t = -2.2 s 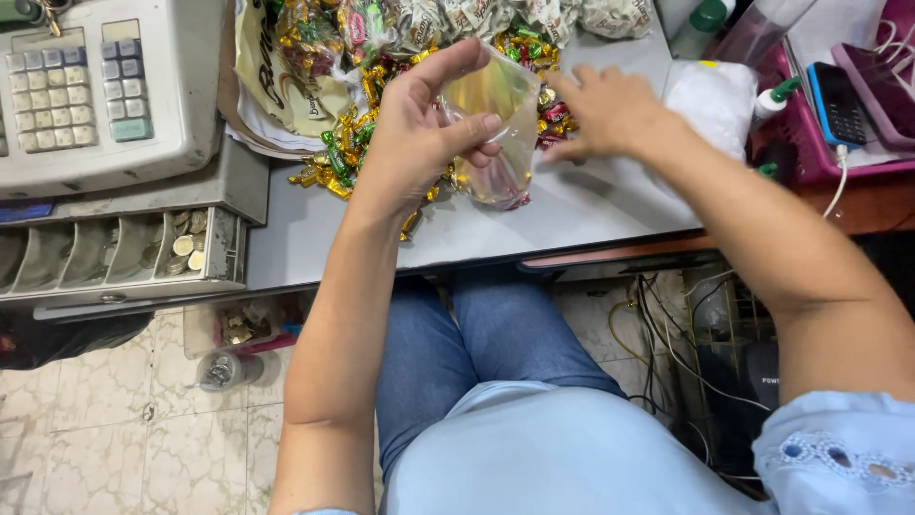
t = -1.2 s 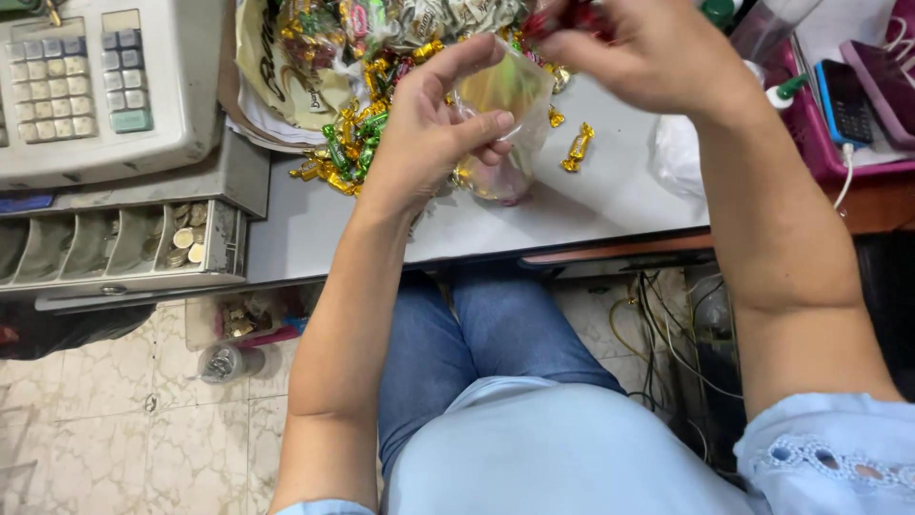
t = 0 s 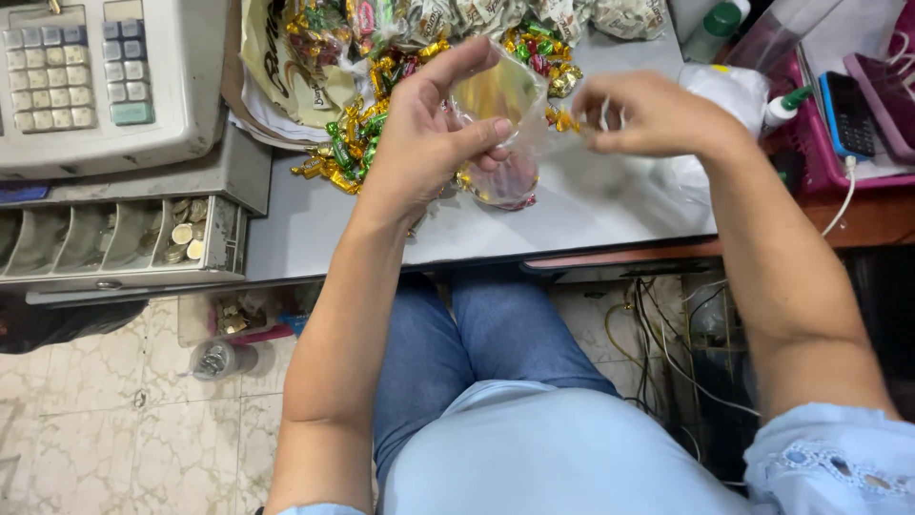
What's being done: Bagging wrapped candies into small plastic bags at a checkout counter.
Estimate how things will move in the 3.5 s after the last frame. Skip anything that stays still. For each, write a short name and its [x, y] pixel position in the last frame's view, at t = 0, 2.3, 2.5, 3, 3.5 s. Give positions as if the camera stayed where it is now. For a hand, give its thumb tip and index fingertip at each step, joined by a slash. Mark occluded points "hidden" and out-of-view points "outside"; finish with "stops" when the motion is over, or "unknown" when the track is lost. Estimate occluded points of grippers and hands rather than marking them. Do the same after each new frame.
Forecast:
left hand: [511, 129]/[489, 44] [490, 116]/[464, 41] [488, 119]/[461, 38] [494, 120]/[469, 41] [513, 113]/[499, 30]
right hand: [584, 142]/[579, 117] [515, 46]/[543, 30] [529, 124]/[532, 60] [583, 93]/[570, 82] [492, 22]/[482, 36]

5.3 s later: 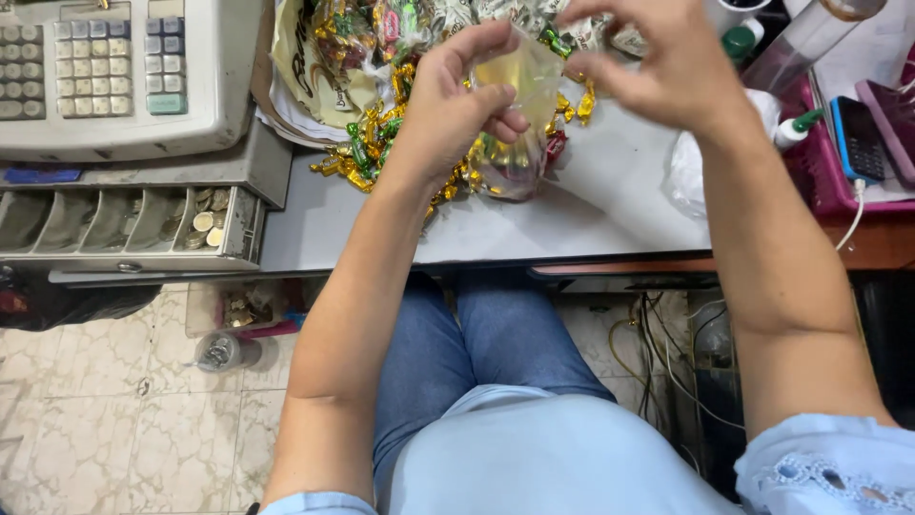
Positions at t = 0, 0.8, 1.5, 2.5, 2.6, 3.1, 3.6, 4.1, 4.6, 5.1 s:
clear plastic candy bag: [515, 122] [496, 189] [430, 283] [508, 363] [506, 346] [496, 336] [490, 325] [489, 341] outside outside
left hand: [509, 95]/[511, 29] [469, 161]/[561, 177] [485, 322]/[496, 331] [494, 330]/[509, 315] [488, 327]/[508, 307] [484, 322]/[490, 309] [486, 321]/[488, 315] [495, 317]/[500, 309] [384, 15]/outside [596, 122]/[608, 102]
right hand: [555, 81]/[551, 50] [479, 245]/[510, 244] [545, 314]/[532, 320] [510, 319]/[514, 300] [510, 315]/[525, 293] [498, 329]/[499, 317] [488, 319]/[482, 311] [517, 291]/[514, 288] [544, 259]/[539, 253] [767, 206]/[771, 201]

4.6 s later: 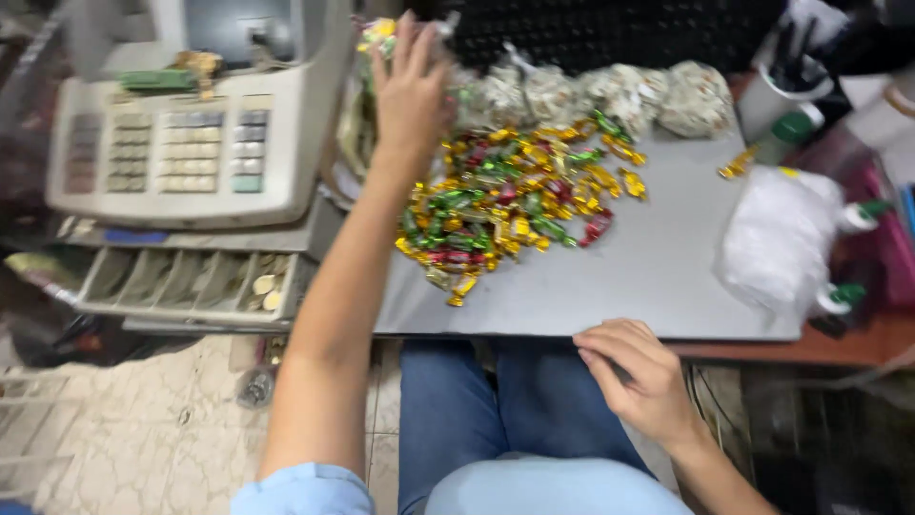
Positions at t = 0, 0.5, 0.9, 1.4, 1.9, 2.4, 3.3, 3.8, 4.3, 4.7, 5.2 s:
clear plastic candy bag: [393, 46] [402, 68] stops
clear plastic candy bag: hidden hidden hidden hidden hidden hidden hidden [747, 278] [815, 387] [621, 363] [569, 326]
left hand: [436, 105]/[446, 77] [638, 213]/[650, 198] [727, 302]/[758, 282] [727, 292]/[752, 271] [722, 287]/[745, 272] [726, 286]/[727, 277] [720, 260]/[742, 248] [739, 284]/[762, 272] [746, 296]/[746, 279] [623, 360]/[628, 319] [543, 329]/[518, 297]
right hand: [582, 350]/[577, 344] [825, 312]/[829, 307] [775, 295]/[770, 272] [757, 289]/[764, 262] [748, 274]/[761, 262] [759, 285]/[762, 286] [718, 288]/[753, 266] [752, 286]/[762, 287] outside [641, 343]/[640, 332] [584, 332]/[611, 296]

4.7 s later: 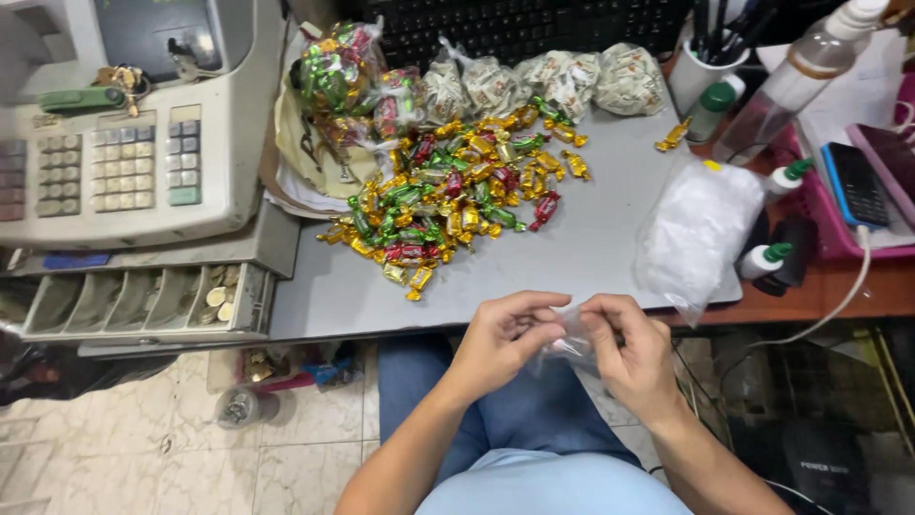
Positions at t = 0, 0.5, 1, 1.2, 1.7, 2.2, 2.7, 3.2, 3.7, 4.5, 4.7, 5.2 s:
clear plastic candy bag: [568, 340] [518, 310] [517, 315] [507, 313] [490, 299] [530, 242] [526, 256] [486, 216] [501, 202] [498, 224] [501, 217] [480, 210]
gold wrapped candy: [672, 136] [672, 136] [648, 148] [638, 154] hidden hidden hidden hidden hidden hidden hidden hidden
handful of gold wrapped candies: hidden hidden hidden hidden hidden hidden [552, 164] [571, 156] [589, 149] [485, 166] [484, 171] hidden
left hand: [569, 337]/[571, 298] [495, 316]/[469, 287] [477, 300]/[454, 312] [444, 311]/[471, 319] [442, 288]/[456, 283] [506, 209]/[510, 182] [497, 228]/[502, 186] [484, 231]/[486, 170] [493, 212]/[497, 154] [503, 200]/[502, 139] [499, 205]/[503, 148] [474, 209]/[471, 149]
right hand: [585, 319]/[583, 309] [530, 314]/[553, 277] [635, 167]/[637, 144] [632, 157]/[639, 150] [556, 142]/[538, 129] [492, 149]/[498, 134] [506, 224]/[493, 218] [596, 182]/[535, 173] [584, 167]/[584, 150] [498, 188]/[484, 154] [492, 187]/[476, 160] [529, 225]/[508, 183]

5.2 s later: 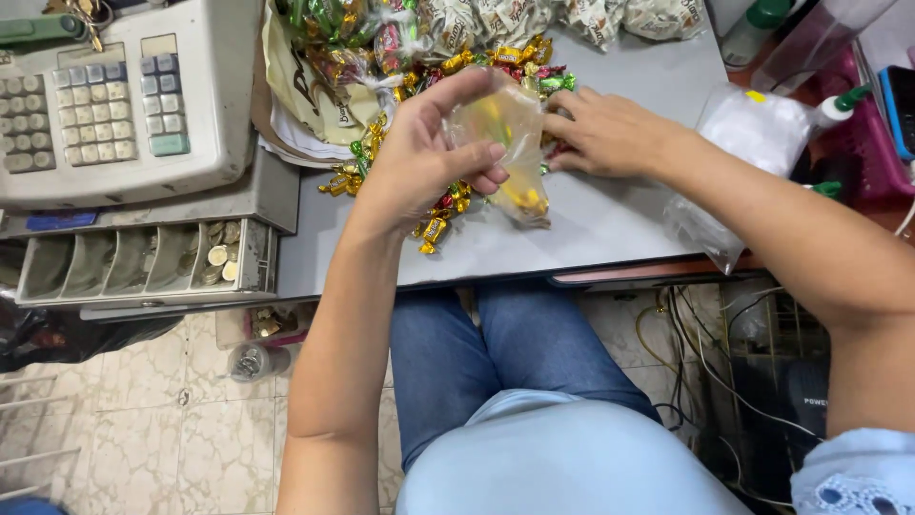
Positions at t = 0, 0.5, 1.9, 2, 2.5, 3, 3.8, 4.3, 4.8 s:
clear plastic candy bag: [508, 154] [510, 143] [504, 150] [508, 149] [526, 161] [533, 125] [582, 103] [587, 67] [594, 25]
handful of green wrapped candies: hidden hidden [541, 79] [563, 74] [529, 94] hidden hidden hidden hidden
left hand: [503, 153]/[496, 81] [506, 125]/[492, 64] [494, 157]/[485, 89] [502, 153]/[492, 89] [531, 134]/[527, 73] [536, 131]/[525, 49] [525, 187]/[555, 161] [541, 200]/[562, 181] [521, 144]/[551, 106]
right hand: [551, 170]/[528, 123] [596, 105]/[593, 105] [551, 92]/[553, 63] [594, 76]/[583, 72] [532, 119]/[532, 99] [575, 71]/[552, 34] [604, 37]/[608, 41] unknown

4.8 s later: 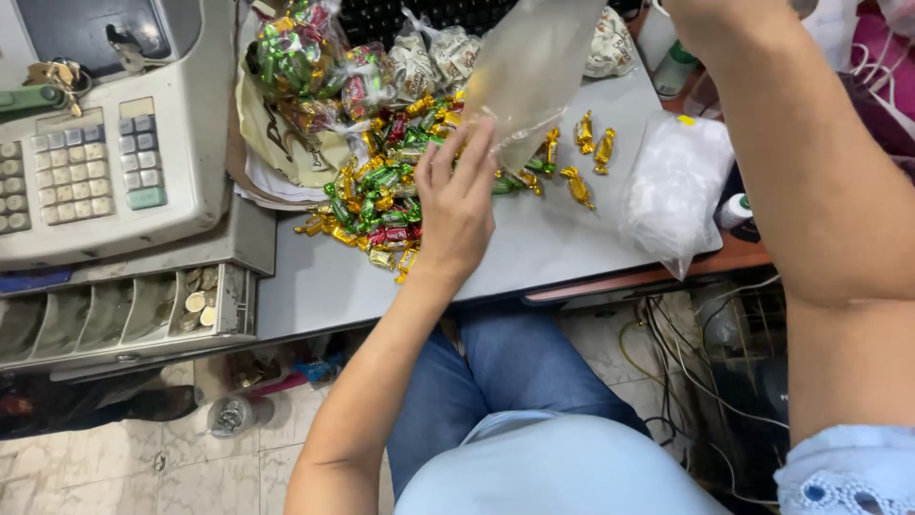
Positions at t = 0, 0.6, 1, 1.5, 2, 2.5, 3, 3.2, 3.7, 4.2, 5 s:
clear plastic candy bag: [532, 69] [545, 338] [521, 240] [538, 255] [514, 238] [508, 217] [468, 188] [466, 184] [482, 185] [474, 190] [474, 184]
red wrapped candies: hidden hidden hidden [522, 133] [522, 133] [515, 126] [509, 119] [507, 117] [480, 29] [431, 101] hidden
left hand: [478, 176]/[500, 140] [490, 332]/[506, 342] [485, 243]/[480, 209] [496, 232]/[514, 205] [458, 232]/[473, 193] [488, 208]/[482, 156] [469, 190]/[456, 131] [470, 187]/[459, 126] [504, 177]/[488, 122] [474, 161]/[459, 121] [473, 173]/[460, 117]
right hand: outside [596, 161]/[592, 150] [614, 144]/[600, 125] [513, 216]/[499, 206] [563, 193]/[572, 161] [494, 170]/[491, 140] [512, 144]/[501, 114] [533, 119]/[523, 115] [496, 34]/[483, 35] [456, 100]/[453, 101] [532, 119]/[543, 98]

